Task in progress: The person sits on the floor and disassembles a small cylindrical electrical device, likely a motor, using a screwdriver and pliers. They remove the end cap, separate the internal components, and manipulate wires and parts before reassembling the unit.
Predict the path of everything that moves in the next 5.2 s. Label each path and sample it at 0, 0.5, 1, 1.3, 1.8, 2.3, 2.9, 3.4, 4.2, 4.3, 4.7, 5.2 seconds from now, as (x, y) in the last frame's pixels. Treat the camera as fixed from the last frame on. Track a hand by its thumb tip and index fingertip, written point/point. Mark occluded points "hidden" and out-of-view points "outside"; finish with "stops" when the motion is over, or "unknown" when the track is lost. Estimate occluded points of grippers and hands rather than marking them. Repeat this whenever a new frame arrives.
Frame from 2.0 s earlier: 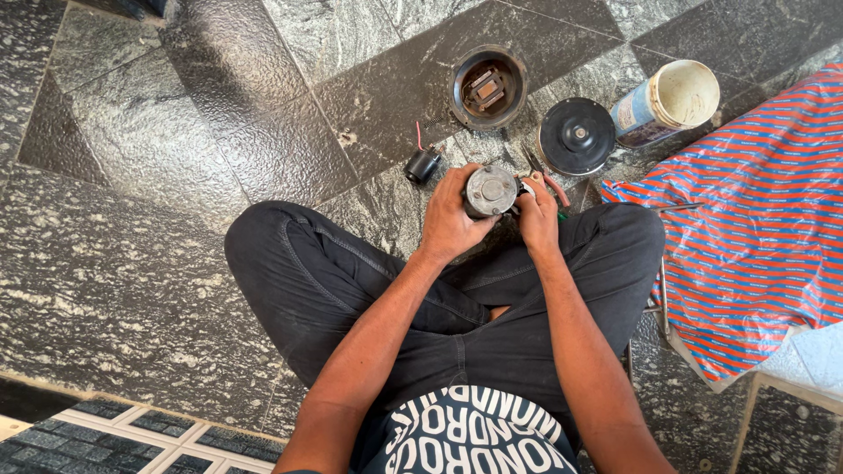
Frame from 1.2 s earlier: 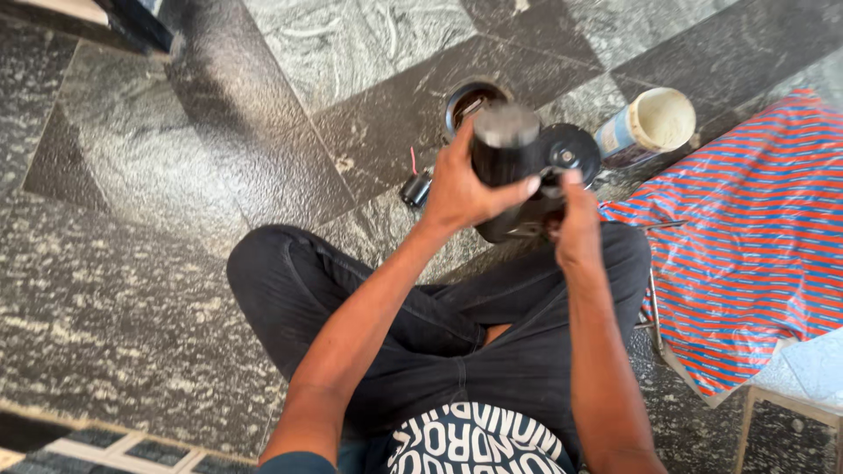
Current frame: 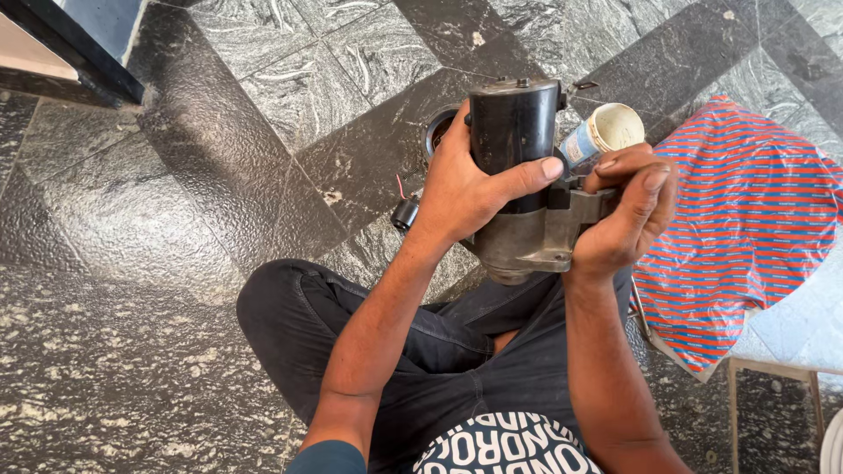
starter motor with black body and metal end cap: (520, 182) (521, 188) (520, 208) (529, 288) (524, 251) (504, 248) (491, 226) (415, 256) (438, 258) (437, 258) (445, 248) (443, 244)
small steel cylindrical plunger: hidden hidden hidden hidden hidden hidden hidden (465, 220) (467, 224) (471, 223) (496, 235) (516, 235)
left hand: (553, 172)/(519, 107) (555, 175)/(519, 119) (550, 243)/(517, 157) (524, 271)/(508, 230) (534, 244)/(509, 202) (510, 234)/(483, 198) (508, 255)/(474, 175) (447, 269)/(404, 234) (452, 275)/(425, 237) (450, 273)/(423, 236) (456, 266)/(428, 232) (464, 253)/(426, 225)
right hand: (664, 170)/(613, 177) (672, 166)/(603, 195) (672, 247)/(658, 199) (606, 270)/(627, 206) (577, 228)/(567, 186) (561, 206)/(552, 177) (607, 172)/(557, 169) (481, 230)/(481, 222) (456, 218)/(468, 215) (463, 218)/(474, 215) (496, 240)/(509, 216) (520, 243)/(526, 224)

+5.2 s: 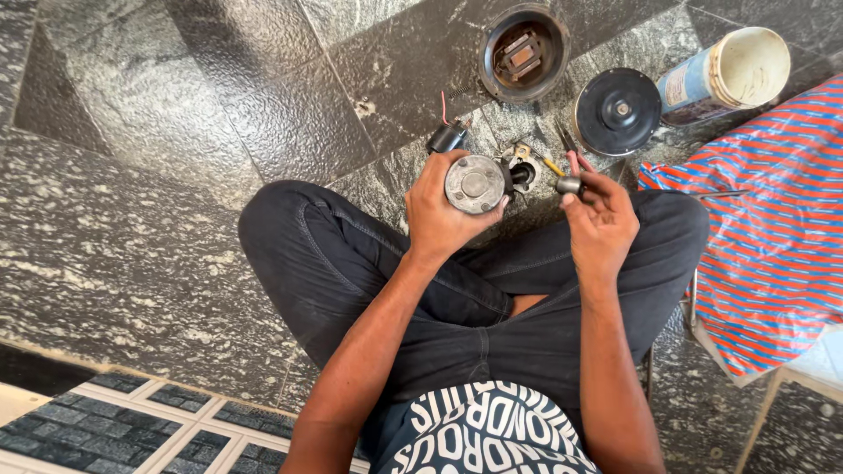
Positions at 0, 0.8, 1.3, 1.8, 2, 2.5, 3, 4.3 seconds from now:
starter motor with black body and metal end cap: (479, 184) (463, 185) (460, 191) (473, 188) (480, 189) stops
small steel cylindrical plunger: (569, 186) (553, 201) (544, 210) (571, 180) (548, 175) (532, 183) (529, 189) (514, 191)
left hand: (502, 199)/(465, 159) (481, 188)/(439, 153) (490, 200)/(443, 164) (501, 202)/(458, 166) (506, 206)/(466, 167) (512, 208)/(473, 170) (511, 207)/(472, 169) (501, 210)/(474, 168)
right hand: (571, 196)/(585, 174) (490, 235)/(497, 225) (536, 218)/(535, 200) (578, 192)/(583, 159) (553, 188)/(562, 157) (530, 199)/(531, 171) (524, 204)/(523, 173) (460, 105)/(450, 96)

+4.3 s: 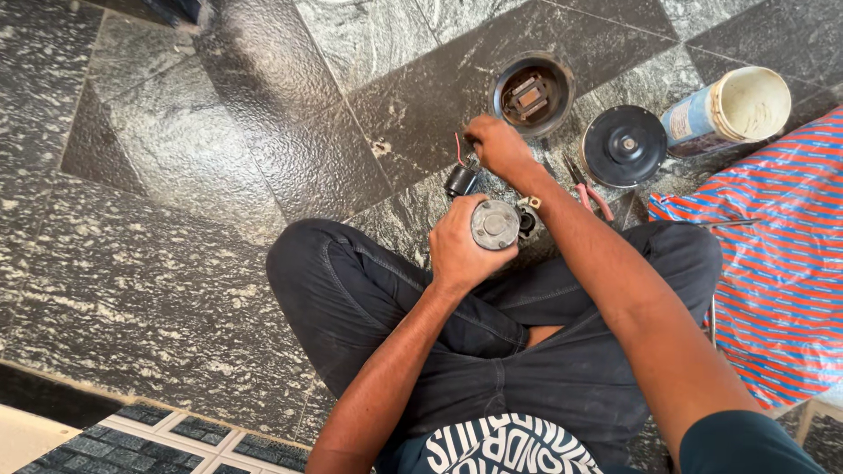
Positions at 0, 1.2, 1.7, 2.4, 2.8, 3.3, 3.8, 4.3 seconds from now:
black cylindrical solenoid with red wire: (462, 180) (462, 180) (473, 186) (594, 205) (571, 234) (570, 233) (574, 238) (538, 239)
small steel cylindrical plunger: (526, 222) hidden (513, 236) (512, 226) (516, 229) (521, 230) (517, 232) hidden
left hand: (513, 241)/(486, 201) (496, 242)/(471, 197) (493, 249)/(478, 204) (493, 243)/(475, 195) (496, 240)/(483, 196) (499, 247)/(495, 188) (491, 234)/(523, 200) (512, 258)/(518, 204)
right hand: (471, 139)/(461, 132) (524, 227)/(527, 215) (461, 176)/(492, 158) (616, 174)/(577, 176) (589, 232)/(581, 193) (588, 218)/(582, 213) (600, 213)/(562, 231) (556, 209)/(522, 197)

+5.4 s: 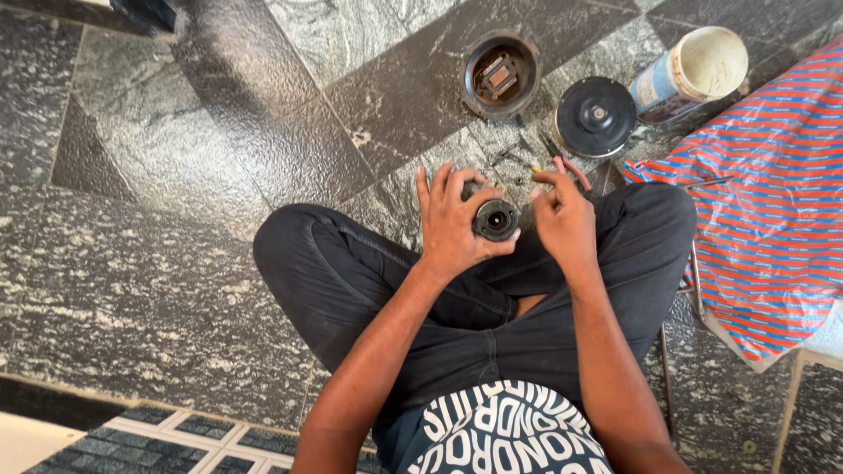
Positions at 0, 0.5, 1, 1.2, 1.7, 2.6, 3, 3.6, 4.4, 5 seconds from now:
starter motor with black body and metal end cap: (473, 195) (470, 191) (472, 188) (474, 189) (475, 188) (492, 205) (497, 209) (502, 217) (477, 212) (477, 224)
black cylindrical solenoid with red wire: (495, 220) (493, 216) (494, 217) (493, 216) (497, 218) (537, 190) (538, 191) (519, 201) (495, 203) (470, 214)
small dark coil spring: hidden (518, 209) (508, 223) (502, 219) (498, 218) hidden hidden hidden hidden hidden
left hand: (518, 246)/(498, 196) (512, 238)/(492, 196) (521, 238)/(494, 196) (521, 238)/(494, 195) (521, 242)/(496, 194) (517, 240)/(493, 169) (525, 241)/(500, 169) (489, 218)/(503, 163) (472, 220)/(487, 164) (464, 234)/(467, 190)
right hand: (534, 195)/(530, 179) (511, 211)/(510, 193) (505, 224)/(510, 213) (504, 230)/(507, 219) (525, 209)/(495, 218) (553, 187)/(560, 161) (541, 192)/(566, 163) (511, 224)/(537, 172) (489, 226)/(497, 181) (474, 235)/(475, 195)

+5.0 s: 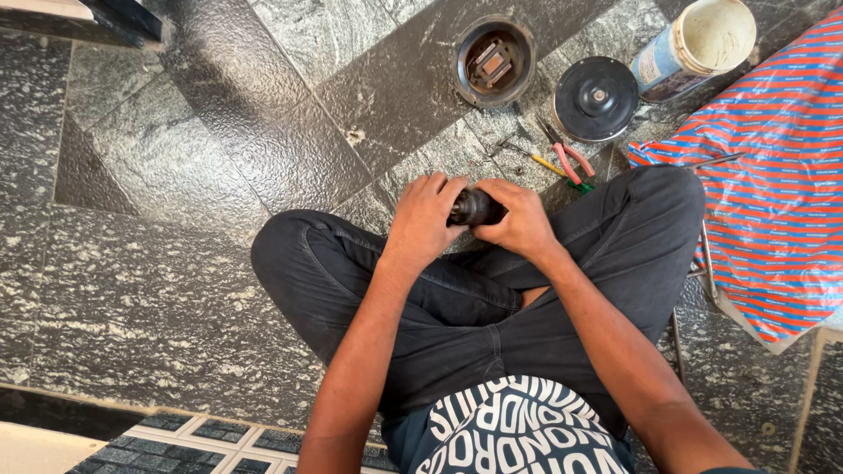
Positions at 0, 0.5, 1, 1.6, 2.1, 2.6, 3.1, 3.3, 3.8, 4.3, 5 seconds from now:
starter motor with black body and metal end cap: (479, 216) (495, 212) (497, 214) (506, 191) (506, 185) (503, 185) (496, 184) (490, 184) stops
black cylindrical solenoid with red wire: (472, 207) (478, 209) (480, 211) (480, 197) (478, 191) (476, 183) (471, 180) stops
small dark metal screw: hidden hidden hidden (495, 150) (497, 145) (522, 177) (509, 176) (502, 176) (499, 183) stops
left hand: (466, 227)/(467, 183) (478, 228)/(475, 194) (485, 229)/(509, 188) (483, 213)/(503, 170) (490, 208)/(498, 161) (493, 200)/(494, 153) (488, 203)/(494, 151) (486, 202)/(489, 149) (481, 208)/(481, 158) (483, 208)/(489, 146) (492, 206)/(485, 149)
right hand: (477, 228)/(476, 187) (500, 221)/(502, 180) (511, 213)/(518, 154) (500, 141)/(497, 131) (495, 144)/(495, 131) (535, 175)/(535, 165) (521, 181)/(517, 170) (512, 181)/(510, 169) (511, 183)/(510, 174) (497, 186)/(501, 175) (499, 182)/(508, 177)

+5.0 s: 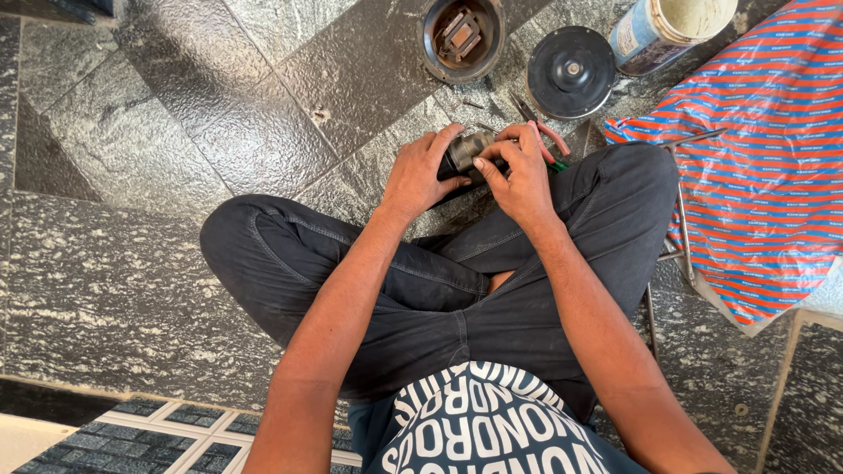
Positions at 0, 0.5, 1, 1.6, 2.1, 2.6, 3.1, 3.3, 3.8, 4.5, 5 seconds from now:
starter motor with black body and metal end cap: (468, 161) (472, 162) (480, 161) (490, 169) (488, 175) (485, 175) (482, 173) (480, 170) (485, 178) (488, 172) (493, 165)
black cylindrical solenoid with red wire: (447, 162) (450, 167) (460, 167) (469, 174) (468, 183) (467, 181) (464, 176) (464, 173) (470, 182) (463, 178) (469, 168)
round metal bowl-shaped housing with copper coil: (462, 37) (462, 37) (462, 37) (462, 37) (465, 33) (468, 10) stops
small dark metal screw: (473, 104) (473, 104) (473, 104) (473, 104) (471, 105) (497, 151) (488, 150) (482, 152) hidden hidden hidden
left hand: (470, 188)/(461, 128) (463, 184)/(466, 129) (481, 179)/(471, 140) (480, 186)/(476, 146) (486, 194)/(482, 155) (494, 190)/(469, 132) (499, 186)/(461, 126) (497, 177)/(457, 125) (503, 189)/(472, 135) (487, 184)/(475, 155) (491, 172)/(474, 142)
right hand: (475, 163)/(485, 157) (481, 165)/(487, 160) (486, 169)/(493, 164) (517, 121)/(523, 114) (474, 108)/(466, 97) (499, 153)/(506, 144) (493, 153)/(497, 148) (491, 155)/(491, 147) (496, 165)/(497, 159) (644, 135)/(651, 125) (679, 153)/(678, 139)

